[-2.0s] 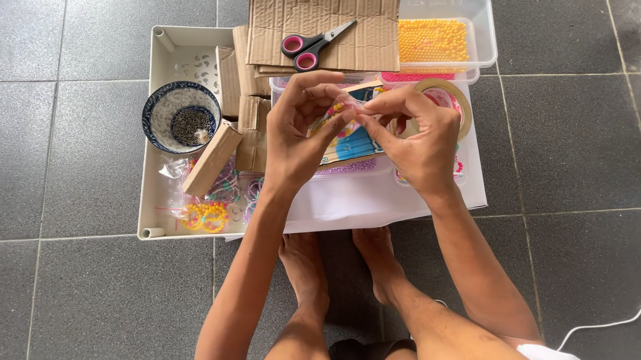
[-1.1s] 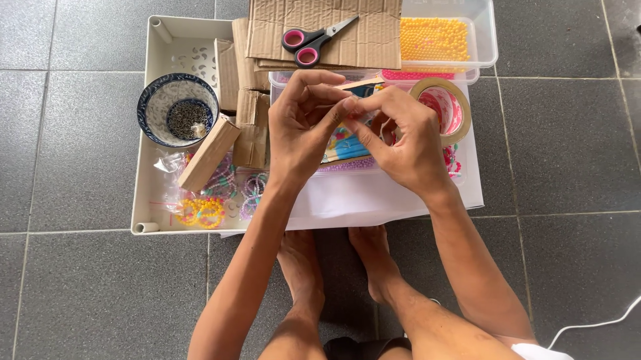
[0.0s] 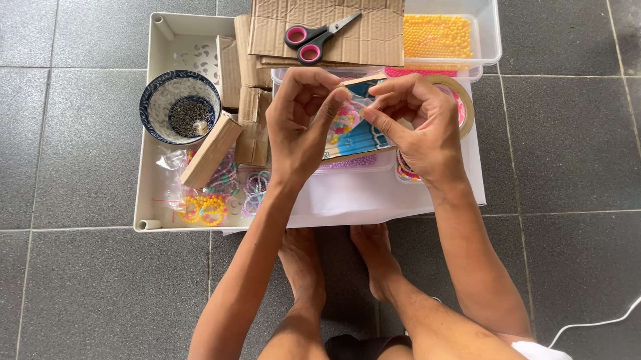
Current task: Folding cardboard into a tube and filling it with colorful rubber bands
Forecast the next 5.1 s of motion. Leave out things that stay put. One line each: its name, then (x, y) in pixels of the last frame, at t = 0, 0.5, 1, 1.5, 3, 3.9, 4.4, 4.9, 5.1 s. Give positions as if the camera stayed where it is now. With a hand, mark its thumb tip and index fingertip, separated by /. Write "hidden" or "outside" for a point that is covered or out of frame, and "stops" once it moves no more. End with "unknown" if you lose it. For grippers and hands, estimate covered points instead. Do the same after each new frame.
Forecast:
small bag of multicolored bands: (345, 117) (347, 123) (348, 116) (353, 121) (350, 120) (338, 138) (335, 132) (319, 136) (308, 145)
cardboard piece with blue print: (357, 127) (357, 127) (357, 127) (357, 127) (357, 127) (351, 128) (347, 127) (332, 129) (332, 129)
left hand: (343, 90)/(338, 82) (360, 103)/(345, 79) (358, 106)/(344, 79) (357, 109)/(343, 90) (345, 101)/(345, 74) (355, 133)/(358, 126) (338, 129)/(349, 110) (335, 135)/(341, 119) (320, 138)/(323, 126)
right hand: (363, 111)/(371, 91) (364, 109)/(370, 92) (364, 110)/(369, 111) (359, 112)/(368, 113) (356, 120)/(363, 116) (347, 183)/(347, 147) (350, 151)/(354, 133) (348, 140)/(344, 128) (325, 140)/(325, 131)

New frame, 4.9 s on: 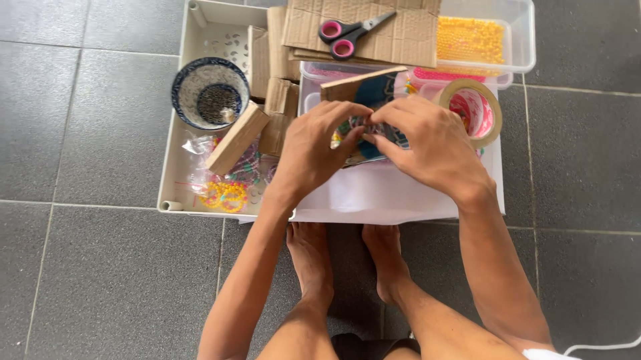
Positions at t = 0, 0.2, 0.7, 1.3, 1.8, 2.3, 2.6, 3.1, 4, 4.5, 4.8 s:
small bag of multicolored bands: (349, 130) (338, 137) (338, 137) (338, 137) (338, 137) (338, 137) (367, 132) (367, 118) (372, 117) (371, 112) (370, 107)
small bag of purple and teal bands: (270, 174) (270, 174) (270, 174) hidden hidden (360, 124) (400, 121) (379, 146) (368, 152) (367, 126) (365, 130)
cardboard piece with blue print: (366, 114) (366, 114) (366, 114) (366, 114) (366, 114) (366, 114) (377, 129) (371, 122) stops
left hand: (363, 130)/(370, 115) (348, 132)/(354, 120) (254, 139)/(267, 128) (259, 137)/(273, 132) (260, 133)/(269, 125) (326, 125)/(322, 98) (364, 159)/(374, 128) (350, 155)/(369, 126) (339, 140)/(354, 115) (337, 146)/(340, 100) (332, 147)/(344, 94)
right hand: (375, 136)/(372, 124) (352, 135)/(354, 126) (284, 180)/(285, 180) (270, 179)/(278, 177) (272, 180)/(281, 175) (364, 105)/(364, 86) (406, 112)/(401, 99) (391, 149)/(409, 140) (381, 152)/(382, 140) (378, 122)/(380, 112) (375, 130)/(375, 117)

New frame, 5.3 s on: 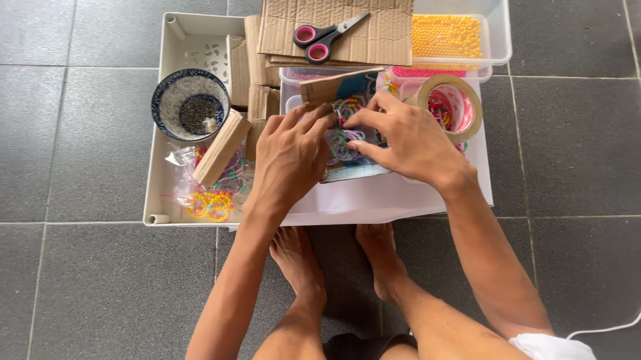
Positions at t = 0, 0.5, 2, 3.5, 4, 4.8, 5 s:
cardboard piece with blue print: (349, 125) (349, 125) (347, 116) (346, 114) (347, 114) (356, 114) (355, 116)
left hand: (319, 138)/(335, 120) (341, 143)/(360, 123) (360, 159)/(359, 146) (342, 124)/(333, 109) (343, 133)/(335, 123) (355, 100)/(345, 66) (336, 88)/(338, 89)
right hand: (355, 143)/(351, 127) (365, 148)/(363, 139) (370, 157)/(369, 148) (354, 138)/(354, 122) (358, 145)/(354, 129) (348, 145)/(356, 128) (354, 146)/(355, 129)

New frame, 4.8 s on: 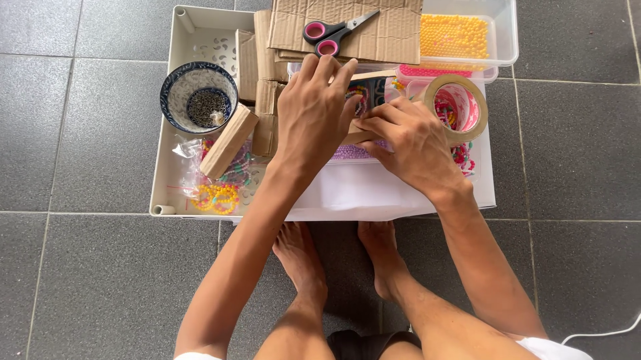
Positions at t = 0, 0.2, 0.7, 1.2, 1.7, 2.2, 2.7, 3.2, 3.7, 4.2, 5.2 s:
cardboard piece with blue print: (361, 110) (359, 112) (366, 112) (369, 116) (364, 120) (361, 118) (357, 122) (360, 113) (348, 112) (357, 126) (346, 107)
left hand: (360, 97)/(351, 62) (342, 84)/(344, 85) (355, 116)/(359, 118) (355, 125)/(361, 114) (355, 144)/(363, 108) (358, 140)/(361, 115) (371, 123)/(358, 85) (377, 130)/(347, 75) (380, 120)/(345, 89) (379, 128)/(352, 96) (367, 120)/(336, 83)
right hand: (352, 141)/(360, 124) (358, 142)/(359, 126) (365, 143)/(370, 132) (370, 137)/(393, 104) (373, 134)/(376, 111) (369, 143)/(369, 104) (355, 145)/(359, 101) (361, 129)/(377, 100) (356, 131)/(370, 97) (373, 132)/(367, 100) (358, 130)/(375, 105)

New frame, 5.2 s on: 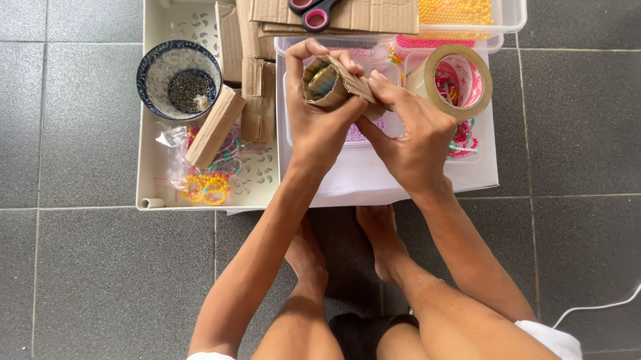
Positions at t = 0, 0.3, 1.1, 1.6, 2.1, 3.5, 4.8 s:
cardboard piece with blue print: (339, 85) hidden hidden (364, 67) hidden hidden (334, 90)
left hand: (362, 99)/(325, 57) (364, 89)/(324, 50) (353, 121)/(341, 55) (355, 109)/(337, 30) (386, 102)/(349, 71) (361, 79)/(322, 74) (339, 69)/(294, 47)
right hand: (353, 109)/(371, 81) (353, 109)/(369, 77) (352, 114)/(366, 77) (347, 99)/(366, 54) (362, 104)/(378, 70) (347, 117)/(358, 97) (347, 123)/(356, 88)

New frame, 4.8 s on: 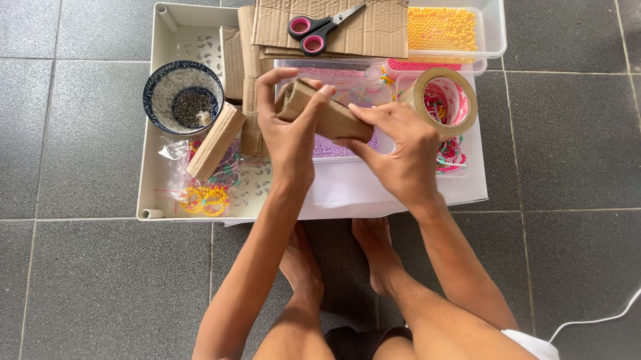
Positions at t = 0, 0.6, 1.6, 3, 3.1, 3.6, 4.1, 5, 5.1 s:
cardboard piece with blue print: (327, 112) (346, 92) (363, 75) (339, 65) stops
roll of clear packing tape: (441, 102) (441, 102) (441, 102) (437, 88) (441, 86) (396, 63) (383, 94) (391, 113) (397, 105)
left hand: (333, 89)/(293, 69) (354, 106)/(354, 91) (341, 94)/(358, 75) (409, 118)/(411, 88) (409, 109)/(413, 73) (367, 56)/(382, 32) (354, 71)/(358, 61) (363, 88)/(379, 69) (368, 90)/(383, 59)
right hand: (341, 139)/(350, 107) (343, 110)/(355, 75) (376, 100)/(382, 71) (423, 92)/(441, 94) (428, 89)/(439, 95) (371, 115)/(392, 98) (388, 122)/(398, 112) (388, 138)/(402, 90) (388, 126)/(405, 83)

